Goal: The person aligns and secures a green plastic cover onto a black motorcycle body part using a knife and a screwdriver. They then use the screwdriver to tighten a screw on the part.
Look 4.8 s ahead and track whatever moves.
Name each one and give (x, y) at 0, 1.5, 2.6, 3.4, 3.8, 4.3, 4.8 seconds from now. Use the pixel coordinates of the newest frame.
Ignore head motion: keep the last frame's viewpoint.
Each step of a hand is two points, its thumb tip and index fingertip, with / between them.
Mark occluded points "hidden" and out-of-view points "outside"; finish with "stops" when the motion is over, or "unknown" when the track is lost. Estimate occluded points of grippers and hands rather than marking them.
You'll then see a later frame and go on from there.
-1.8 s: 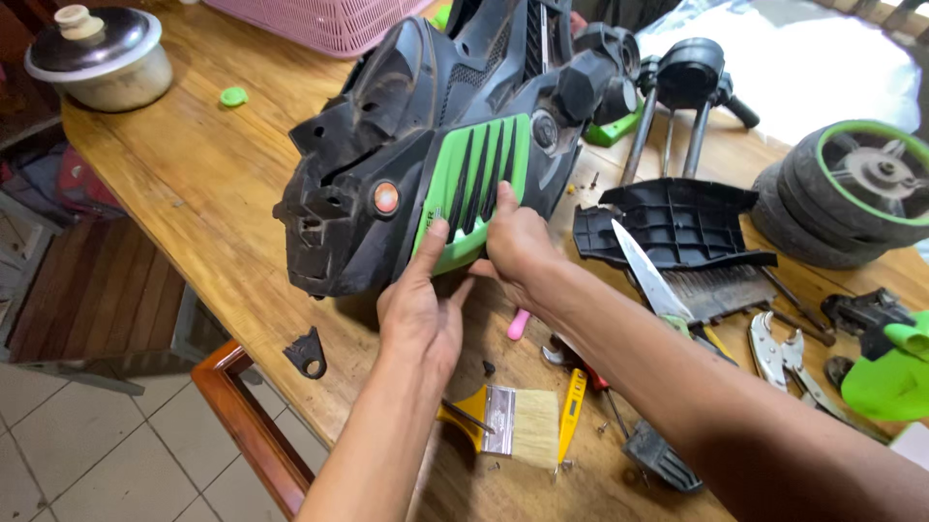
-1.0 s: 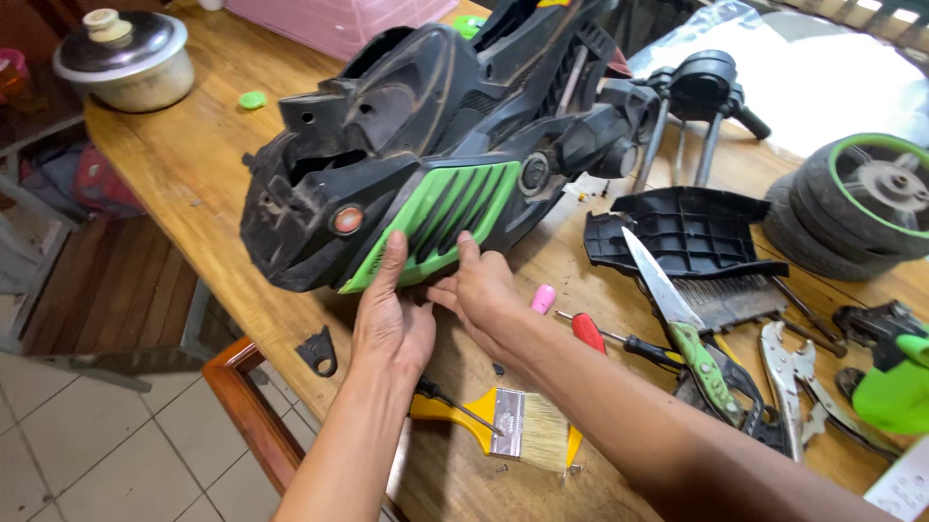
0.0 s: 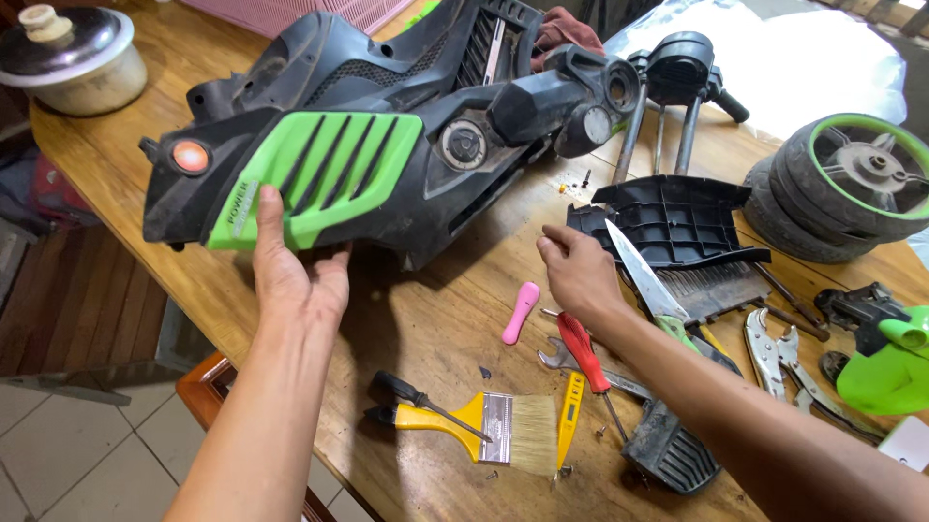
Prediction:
black toy motorcycle body with green vented cover: (399, 138) (363, 123) stops
left hand: (269, 189)/(287, 180) (427, 260)/(372, 231) (522, 260)/(504, 221) (514, 262)/(496, 224) (512, 266)/(492, 229) (502, 267)/(485, 231) (501, 269)/(481, 233)
right hand: (541, 239)/(548, 229) (565, 230)/(572, 214) (569, 206)/(575, 178) (566, 195)/(583, 175) (560, 195)/(574, 197) (553, 200)/(576, 188) (548, 212)/(576, 228)

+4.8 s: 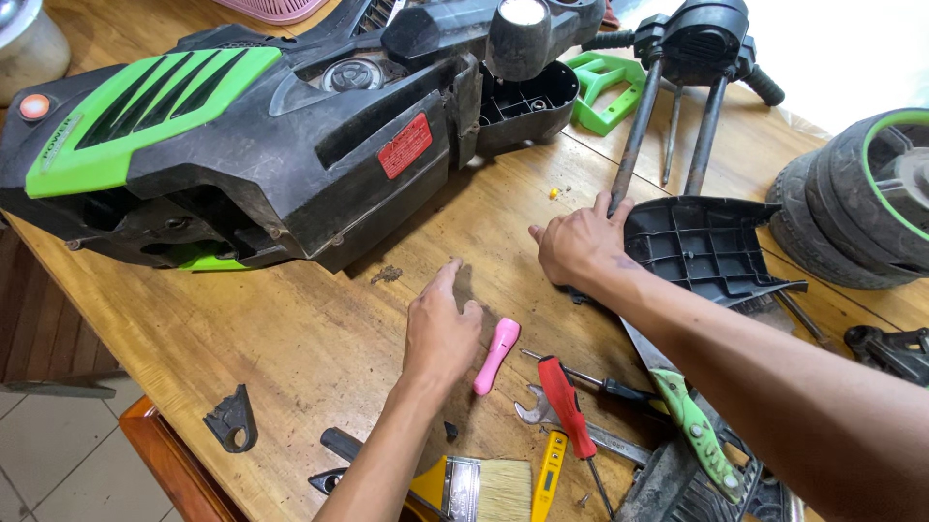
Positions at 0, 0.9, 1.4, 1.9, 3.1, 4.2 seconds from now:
red-handled screwdriver: (578, 432) (578, 432) (578, 432) (578, 432) hidden (580, 465)
tiny yellow plastic piece: (553, 193) (536, 204) (483, 260) (476, 284) stops
left hand: (471, 305)/(451, 258) (467, 301)/(449, 259) (455, 313)/(443, 273) (355, 284)/(348, 262) (404, 397)/(399, 353) outside/(472, 464)
right hand: (534, 228)/(567, 242) (524, 240)/(548, 202) (504, 292)/(497, 263) (502, 336)/(495, 320) (472, 383)/(476, 364) outside/(584, 460)

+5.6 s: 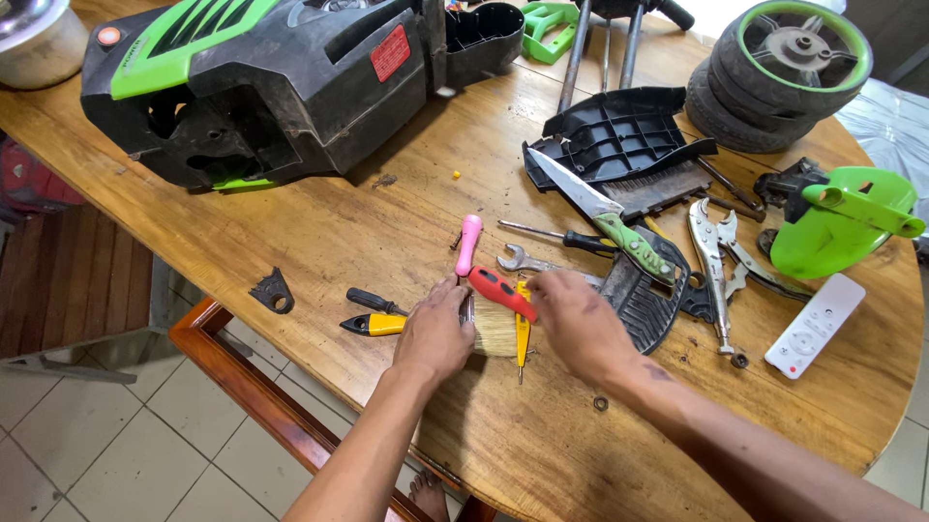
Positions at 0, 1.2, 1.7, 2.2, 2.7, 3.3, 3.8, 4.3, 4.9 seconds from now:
black toy motorcycle body with green vented cover: (298, 70) (298, 70) (298, 70) (298, 70) (301, 51) (357, 55) (356, 72) (351, 93) (354, 116)
left hand: (468, 323)/(460, 286) (451, 270)/(452, 257) (345, 162)/(352, 159) (320, 60)/(304, 101) (345, 50)/(314, 100) (380, 155)/(330, 175) (378, 180)/(326, 197) (388, 205)/(339, 209) (405, 241)/(371, 270)
right hand: (533, 297)/(537, 290) (531, 266)/(537, 263) (516, 227)/(519, 225) (508, 187)/(510, 181) (501, 195)/(501, 190) (508, 171)/(511, 170) (507, 170)/(511, 174) (461, 130)/(459, 124) (443, 156)/(443, 143)

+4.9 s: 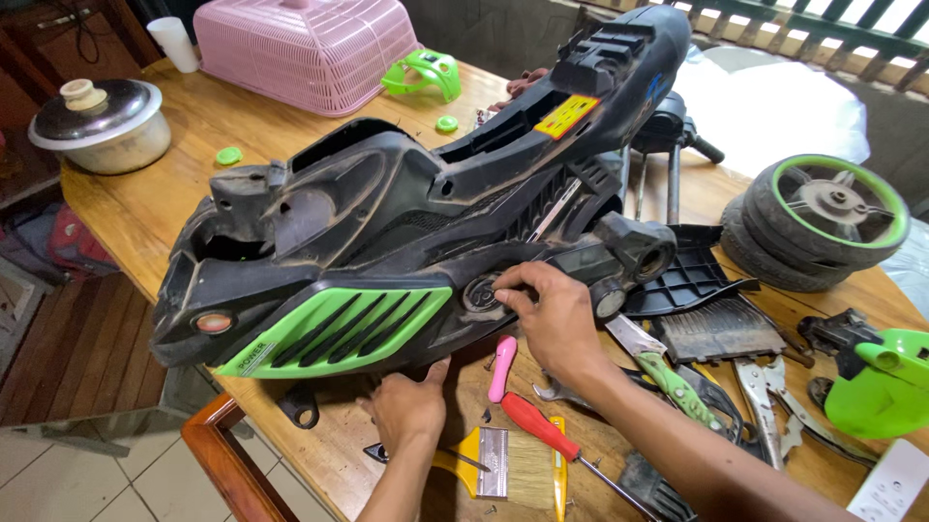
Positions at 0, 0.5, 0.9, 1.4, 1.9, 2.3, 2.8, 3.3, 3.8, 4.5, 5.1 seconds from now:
knife with green handle: (649, 355) (649, 355) (649, 355) (649, 355) (649, 355) (649, 355) (654, 362) (738, 385) (805, 435) (831, 455) (831, 455)
small metal screw: hidden hidden (506, 336) (552, 363) hidden hidden hidden hidden hidden hidden hidden
left hand: (446, 360)/(405, 384) (476, 359)/(486, 370) (497, 333)/(510, 338) (500, 349)/(507, 350) (514, 381)/(523, 388) (506, 386)/(515, 395) (512, 399)/(521, 405) (567, 395)/(569, 395) (562, 394)/(566, 397) (517, 387)/(529, 397) (518, 365)/(537, 366)
right hand: (502, 292)/(502, 279) (505, 308)/(505, 297) (519, 340)/(516, 330) (573, 374)/(569, 363) (642, 405)/(643, 384) (613, 454)/(623, 425) (691, 418)/(701, 395) (796, 461)/(789, 421) (797, 508)/(827, 487) (576, 492)/(582, 452) (580, 450)/(547, 440)

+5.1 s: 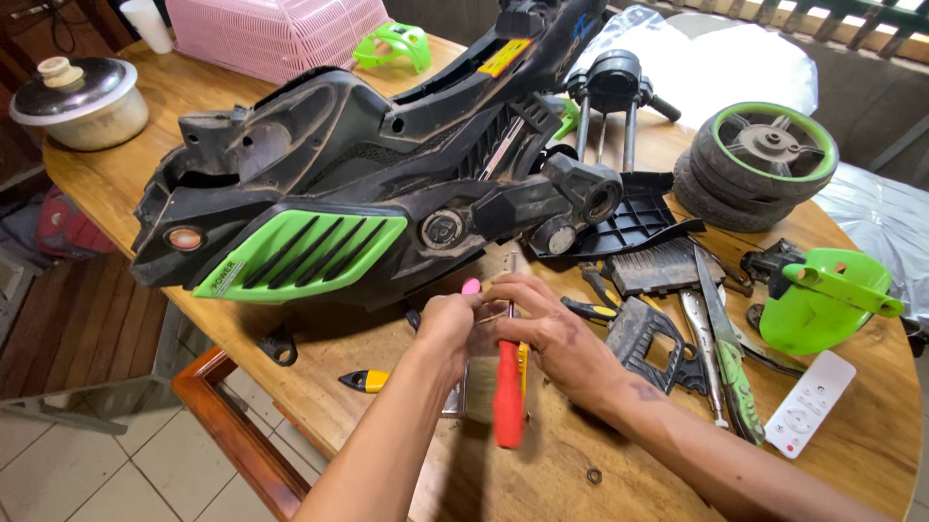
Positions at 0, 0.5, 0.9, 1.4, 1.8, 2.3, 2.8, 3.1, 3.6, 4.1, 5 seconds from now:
red-handled screwdriver: (509, 362) (515, 351) (507, 312) (507, 307) (508, 298) (462, 223) (449, 210) (447, 205) (443, 184) (430, 153) (422, 120)
small metal screw: hidden hidden (449, 235) (444, 225) (451, 214) (410, 132) (396, 130) (397, 130) hidden hidden hidden
left hand: (478, 294)/(494, 294) (478, 244)/(488, 244) (447, 240)/(451, 236) (435, 231)/(445, 221) (453, 252)/(464, 244) (376, 183)/(387, 191) (286, 145)/(262, 161) (321, 169)/(246, 146) (313, 155)/(239, 144) (308, 142)/(239, 133) (308, 144)/(237, 124)
right hand: (521, 345)/(491, 335) (513, 340)/(495, 330) (495, 311)/(491, 297) (496, 314)/(494, 296) (501, 310)/(497, 293) (458, 257)/(461, 210) (446, 241)/(452, 201) (443, 237)/(451, 199) (442, 211)/(464, 179) (433, 174)/(445, 149) (423, 124)/(429, 104)

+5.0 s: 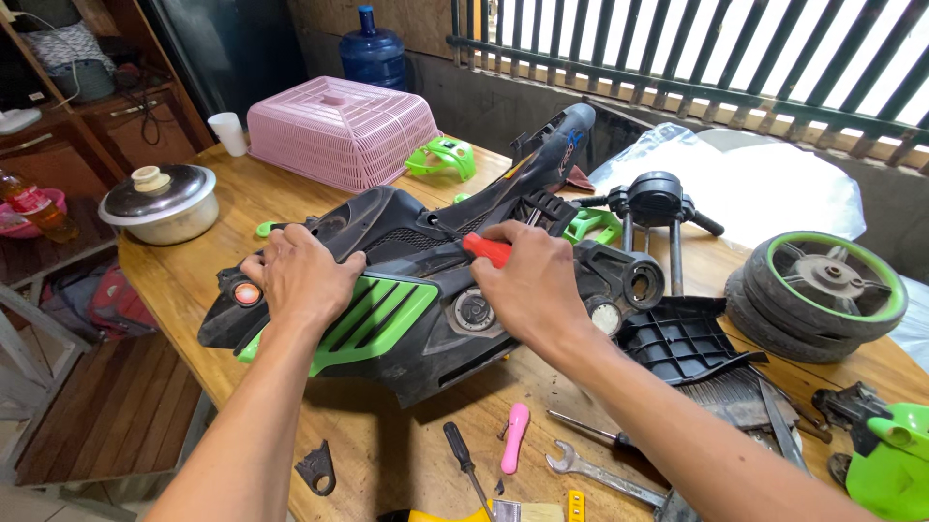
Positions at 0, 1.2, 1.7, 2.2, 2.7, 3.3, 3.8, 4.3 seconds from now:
black toy motorcycle body with green vented cover: (424, 273) (423, 275) (423, 275) (425, 274) (426, 281) (433, 289) (430, 307) (432, 303)
red-handled screwdriver: (478, 245) (455, 229) (453, 230) (453, 229) (455, 238) (473, 272) (481, 303) (481, 301)
left hand: (362, 259)/(298, 239) (364, 261)/(296, 241) (363, 261)/(297, 242) (366, 263)/(298, 241) (366, 269)/(305, 253) (376, 296)/(320, 288) (378, 324)/(318, 317) (383, 323)/(320, 313)
right hand: (483, 258)/(488, 235) (448, 237)/(470, 219) (452, 240)/(460, 230) (448, 238)/(469, 232) (455, 253)/(491, 232) (472, 292)/(514, 270) (479, 326)/(510, 340) (473, 313)/(482, 329)

